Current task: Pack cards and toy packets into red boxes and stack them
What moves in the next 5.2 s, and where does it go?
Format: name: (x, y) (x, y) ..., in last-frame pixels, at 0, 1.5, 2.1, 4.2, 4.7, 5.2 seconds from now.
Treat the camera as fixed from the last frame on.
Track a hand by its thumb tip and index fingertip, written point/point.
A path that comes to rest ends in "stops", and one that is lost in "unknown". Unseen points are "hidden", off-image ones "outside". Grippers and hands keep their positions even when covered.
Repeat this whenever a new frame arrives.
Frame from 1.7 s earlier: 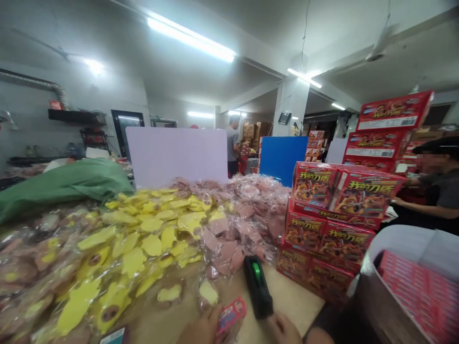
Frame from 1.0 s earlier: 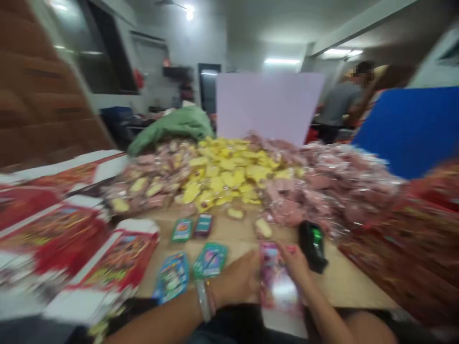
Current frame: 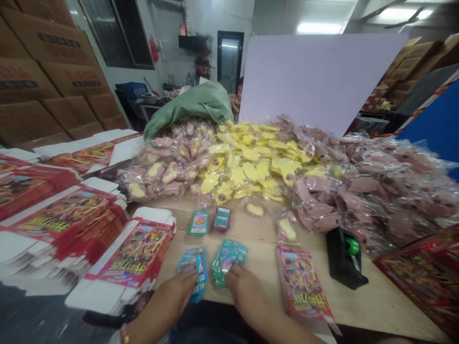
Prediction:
red printed toy box: (303, 282) (303, 282) (303, 282) (275, 226) (292, 233) (316, 241)
small bunch of game cards: hidden (254, 257) (244, 265) (293, 227) (304, 252) (431, 241)
wrapped pink and yellow toy: (287, 229) (287, 229) (287, 229) hidden hidden (374, 251)
left hand: (191, 285)/(203, 275) (194, 293)/(204, 271) (195, 292)/(202, 284) (273, 204)/(281, 218) unknown
right hand: (231, 276)/(228, 282) (255, 260)/(258, 259) (251, 267)/(249, 269) (295, 227)/(295, 228) (308, 245)/(305, 245) (458, 264)/(458, 234)

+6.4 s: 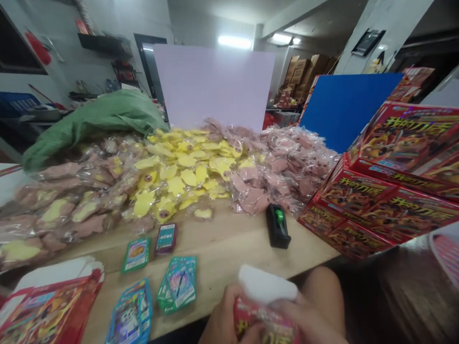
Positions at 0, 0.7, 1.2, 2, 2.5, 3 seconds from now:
red printed toy box: (265, 320) outside (253, 254) (256, 257) (249, 266) (430, 121)
right hand: (274, 297)/(254, 291) outside/(225, 324) (279, 225)/(281, 231) (257, 264)/(264, 277) (252, 263)/(259, 250) (434, 96)/outside

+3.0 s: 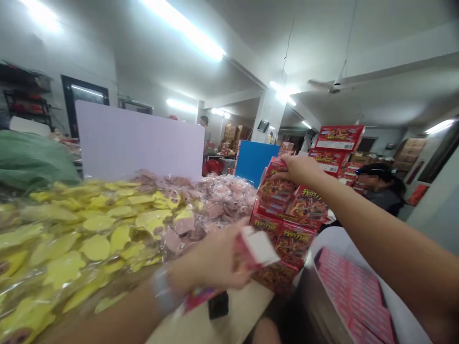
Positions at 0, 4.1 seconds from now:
red printed toy box: (276, 186) (273, 195)
red printed toy box: (240, 258) (171, 337)
left hand: (247, 261)/(248, 223) outside/(168, 325)
right hand: (271, 175)/(285, 163) (215, 281)/(217, 294)

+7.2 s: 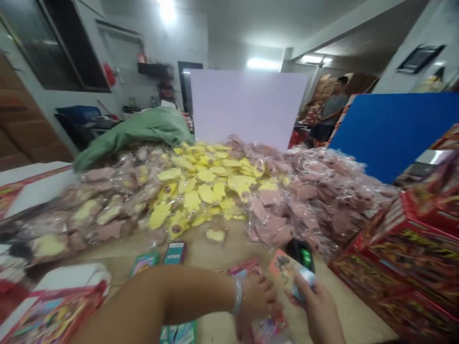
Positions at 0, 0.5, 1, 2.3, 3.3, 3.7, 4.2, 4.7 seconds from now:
red printed toy box: (258, 301) (206, 234) (210, 252) outside (278, 297) (282, 293) (271, 305) outside
left hand: (256, 340)/(284, 304) (204, 217)/(213, 230) (224, 255)/(221, 228) outside (262, 305)/(276, 279) (269, 299)/(281, 289) (262, 314)/(272, 295) (413, 260)/(407, 237)

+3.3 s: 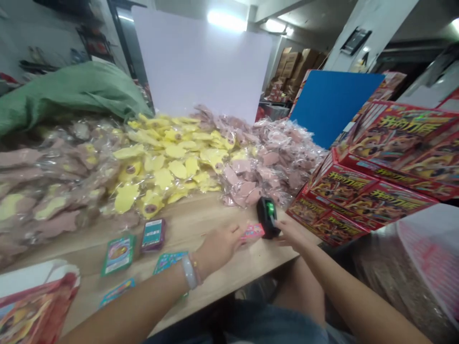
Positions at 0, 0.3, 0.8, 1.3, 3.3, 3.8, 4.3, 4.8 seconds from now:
red printed toy box: (250, 234) (253, 231) (246, 243) outside hidden hidden hidden hidden
batch of red toy boxes: (405, 141) (405, 141) (405, 141) (405, 141) (458, 122) outside hidden (257, 243)
left hand: (239, 243)/(248, 223) (244, 237)/(252, 230) (239, 251)/(246, 236) (331, 186)/(329, 173) (367, 173)/(373, 141) outside/(425, 151) outside (250, 257)/(275, 235)
right hand: (276, 220)/(276, 222) (276, 232)/(279, 239) (253, 243)/(258, 241) outside (407, 111)/(392, 91) outside unknown

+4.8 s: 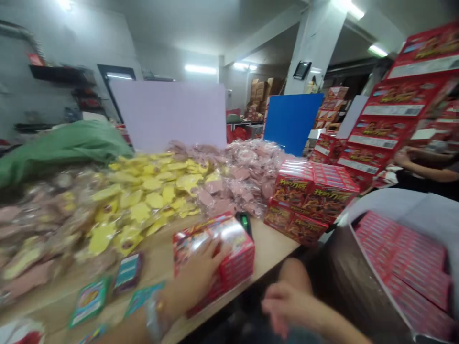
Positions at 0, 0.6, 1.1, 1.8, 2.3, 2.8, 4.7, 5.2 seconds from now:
clear plastic bag: hidden hidden hidden (348, 284) outside (198, 299) outside outside

